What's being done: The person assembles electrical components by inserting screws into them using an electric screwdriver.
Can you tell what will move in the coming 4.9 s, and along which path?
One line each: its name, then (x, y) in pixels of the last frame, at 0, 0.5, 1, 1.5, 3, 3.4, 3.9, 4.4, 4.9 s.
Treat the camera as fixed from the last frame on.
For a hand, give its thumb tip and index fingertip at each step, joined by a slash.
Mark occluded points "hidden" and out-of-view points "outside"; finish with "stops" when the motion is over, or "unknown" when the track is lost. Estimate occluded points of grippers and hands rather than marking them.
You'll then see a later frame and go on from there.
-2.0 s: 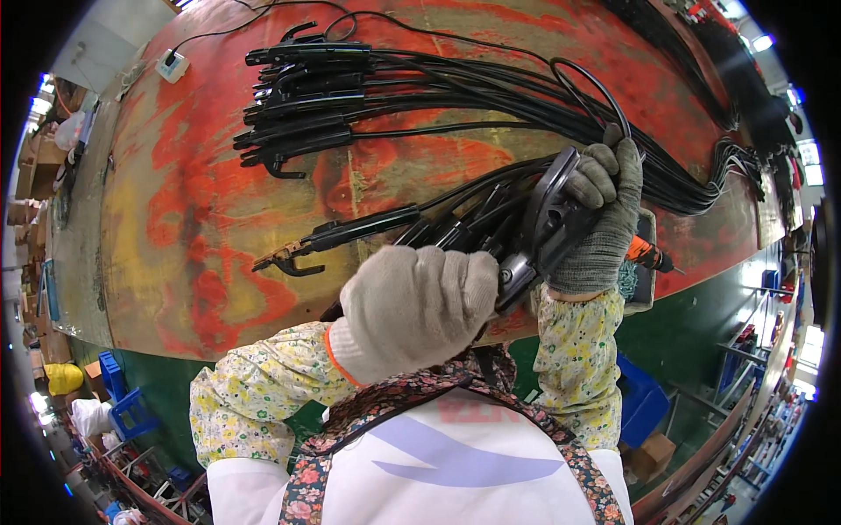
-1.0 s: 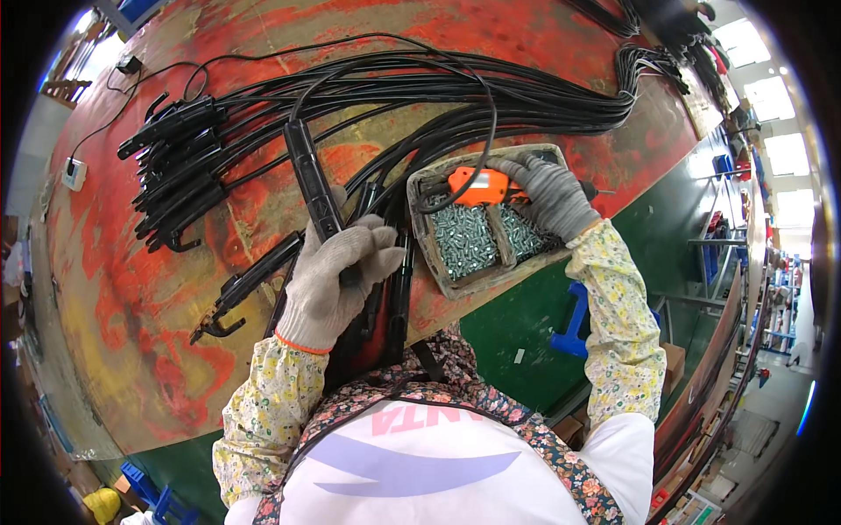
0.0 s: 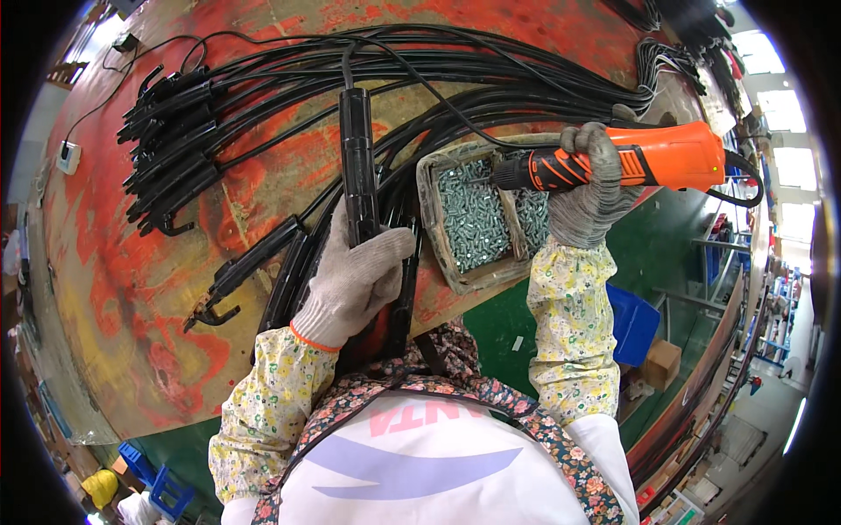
orange electric screwdriver: (615, 161) (631, 172) (629, 179) (596, 240) (672, 186) (662, 191) (672, 196) (645, 208) (578, 194)
black electrode holder with cable: (360, 184) (363, 180) (364, 182) (374, 184) (354, 171) (356, 174) (356, 171) (374, 176) (378, 176)
left hand: (407, 241)/(381, 185) (407, 229)/(387, 206) (333, 198)/(386, 217) (329, 197)/(384, 191) (394, 208)/(389, 216) (404, 227)/(386, 203) (409, 229)/(385, 202) (422, 232)/(369, 192) (425, 231)/(370, 193)
right hand: (597, 138)/(641, 114) (629, 149)/(649, 125) (654, 158)/(663, 134) (652, 219)/(661, 150) (638, 163)/(661, 140) (634, 167)/(660, 148) (654, 176)/(682, 155) (706, 189)/(708, 127) (609, 171)/(625, 85)

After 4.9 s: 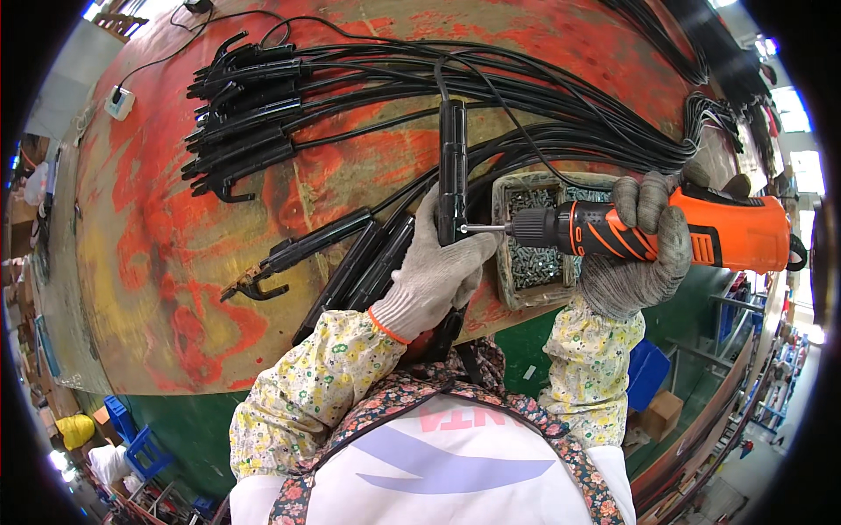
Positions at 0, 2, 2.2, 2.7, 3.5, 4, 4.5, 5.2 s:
orange electric screwdriver: (654, 231) (729, 253) (597, 198) (586, 209) (603, 222) (603, 222) (603, 222) (698, 194)
black electrode holder with cable: (452, 186) (329, 132) (242, 93) (250, 73) hidden hidden hidden hidden
black electrode holder with cable: (302, 249) (302, 249) (302, 249) (309, 243) (362, 202) (421, 175) (387, 142) (403, 176)
left hand: (495, 244)/(441, 201) (332, 176)/(322, 134) (206, 124)/(219, 91) (274, 302)/(268, 295) (290, 274)/(276, 214) (376, 161)/(354, 102) (439, 207)/(415, 164) (438, 223)/(434, 201)
right hand: (674, 217)/(692, 151) (695, 243)/(705, 206) (612, 220)/(618, 169) (632, 231)/(640, 204) (449, 48)/(420, 60) (461, 21)/(459, 41) (556, 130)/(579, 77) (646, 206)/(664, 168)

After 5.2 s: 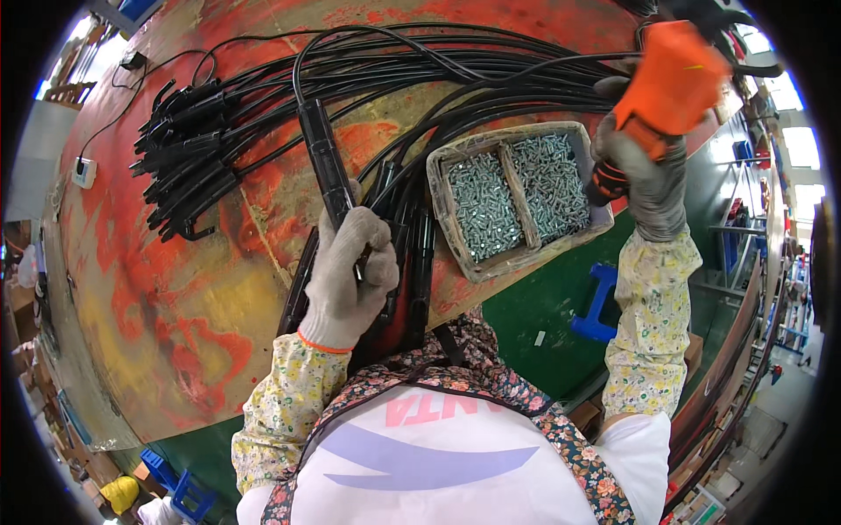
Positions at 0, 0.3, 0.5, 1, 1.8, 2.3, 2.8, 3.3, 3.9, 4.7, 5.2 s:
orange electric screwdriver: (647, 115) (620, 125) (607, 113) (612, 114) (551, 179) (577, 256) (570, 230) (687, 156) (654, 139) (625, 157) (556, 158)
black electrode holder with cable: (331, 177) (336, 174) (333, 173) (334, 172) (336, 184) (345, 177) (353, 171) (346, 169) (349, 167) (354, 174) (351, 174)
left hand: (371, 215)/(367, 193) (386, 213)/(363, 186) (388, 216)/(363, 186) (388, 211)/(366, 187) (312, 210)/(398, 231) (339, 198)/(411, 223) (341, 196)/(402, 220) (399, 213)/(371, 188) (402, 215)/(370, 184) (420, 218)/(373, 190) (416, 222)/(369, 192)
right hand: (596, 145)/(606, 98) (613, 115)/(617, 77) (575, 93)/(600, 61) (592, 93)/(621, 68) (596, 141)/(596, 113) (583, 217)/(622, 130) (529, 214)/(538, 168) (671, 133)/(693, 112) (632, 122)/(654, 105) (680, 135)/(671, 98) (583, 124)/(592, 98)

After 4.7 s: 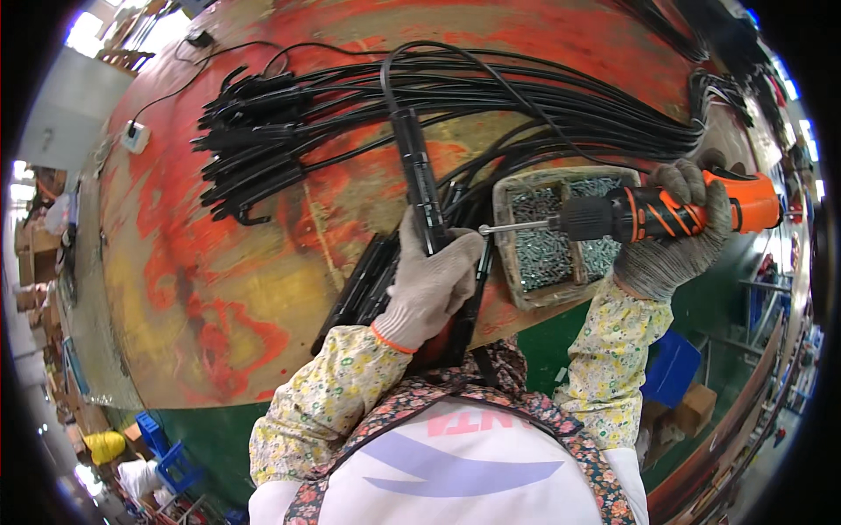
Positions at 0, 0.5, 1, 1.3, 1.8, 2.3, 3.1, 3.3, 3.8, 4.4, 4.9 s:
orange electric screwdriver: (673, 210) (611, 203) (596, 209) (566, 230) (609, 206) (575, 222) (587, 221) stops
black electrode holder with cable: (423, 190) (424, 190) (436, 190) (445, 192) (436, 183) (248, 117) (265, 235) stops
black electrode holder with cable: hidden hidden hidden hidden hidden (355, 301) (356, 295) (329, 272) (380, 220) (401, 219) (423, 202)
left hand: (478, 241)/(434, 208) (474, 245)/(428, 209) (482, 241)/(433, 213) (483, 246)/(442, 214) (475, 248)/(443, 210) (210, 154)/(216, 128) (351, 375)/(332, 367) (289, 353)/(277, 352) (315, 287)/(309, 226) (351, 221)/(336, 165) (388, 212)/(392, 164)
right hand: (721, 193)/(716, 156) (639, 174)/(648, 149) (557, 153)/(589, 75) (553, 184)/(595, 87) (537, 162)/(530, 119) (597, 246)/(585, 196) (455, 298)/(439, 267) (413, 302)/(380, 287) (444, 79)/(406, 84) (425, 87)/(417, 107) (434, 77)/(430, 97)

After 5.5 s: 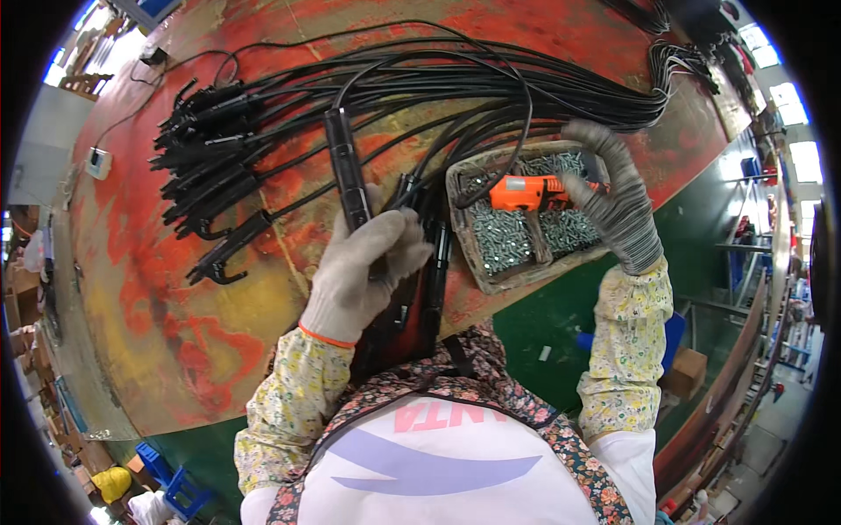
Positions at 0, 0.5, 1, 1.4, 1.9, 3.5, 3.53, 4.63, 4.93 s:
orange electric screwdriver: (541, 193) (567, 166) (626, 163) (629, 168) (636, 178) (578, 260) (570, 266) (694, 155) (672, 157)
black electrode holder with cable: (351, 186) (363, 185) (376, 182) (382, 180) (392, 180) (409, 188) (410, 188) (380, 187) (370, 187)
left hand: (401, 220)/(387, 188) (391, 234)/(387, 211) (422, 232)/(389, 196) (426, 228)/(400, 203) (414, 206)/(420, 217) (362, 202)/(434, 238) (361, 202)/(434, 240) (420, 226)/(419, 235) (418, 230)/(414, 226)
right hand: (563, 182)/(569, 124) (577, 195)/(557, 142) (606, 145)/(631, 109) (616, 146)/(641, 116) (655, 152)/(665, 131) (629, 248)/(643, 157) (623, 256)/(639, 155) (658, 133)/(691, 110) (653, 134)/(681, 126)

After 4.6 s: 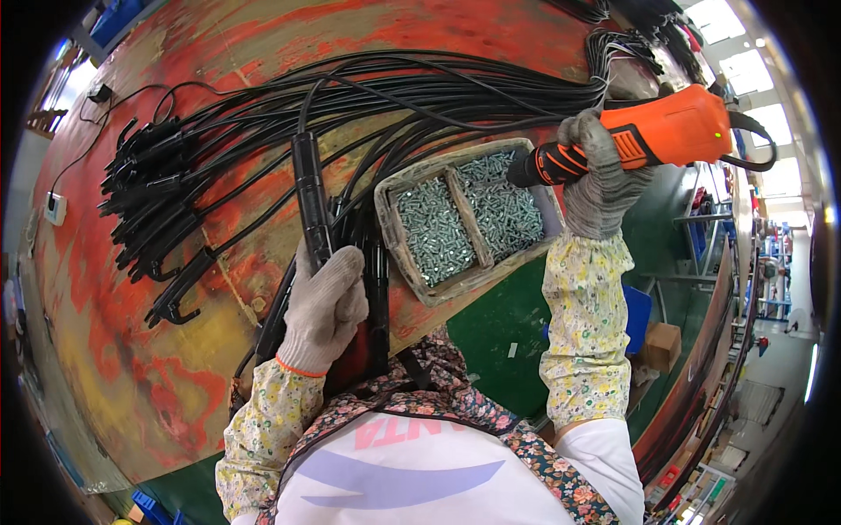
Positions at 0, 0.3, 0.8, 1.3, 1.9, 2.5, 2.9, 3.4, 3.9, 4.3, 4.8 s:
orange electric screwdriver: (624, 140) (604, 146) (620, 156) (533, 166) (497, 171) (488, 175) (479, 176) (488, 166) (472, 211) (415, 226) (431, 203)
black electrode holder with cable: (313, 213) (307, 211) (312, 211) (322, 211) (323, 212) (319, 212) (321, 212) (325, 210) (333, 205) stops
left hand: (350, 249)/(351, 257) (348, 254)/(345, 249) (356, 254)/(353, 251) (371, 262)/(346, 231) (371, 265)/(350, 235) (368, 259)/(345, 228) (373, 258)/(347, 228) stops
right hand: (585, 123)/(621, 94) (583, 124)/(614, 111) (621, 132)/(639, 120) (579, 127)/(572, 97) (526, 130)/(525, 98) (520, 137)/(516, 113) (504, 134)/(502, 118) (513, 127)/(516, 89) (467, 188)/(493, 61) (372, 222)/(401, 70) (356, 183)/(379, 92)

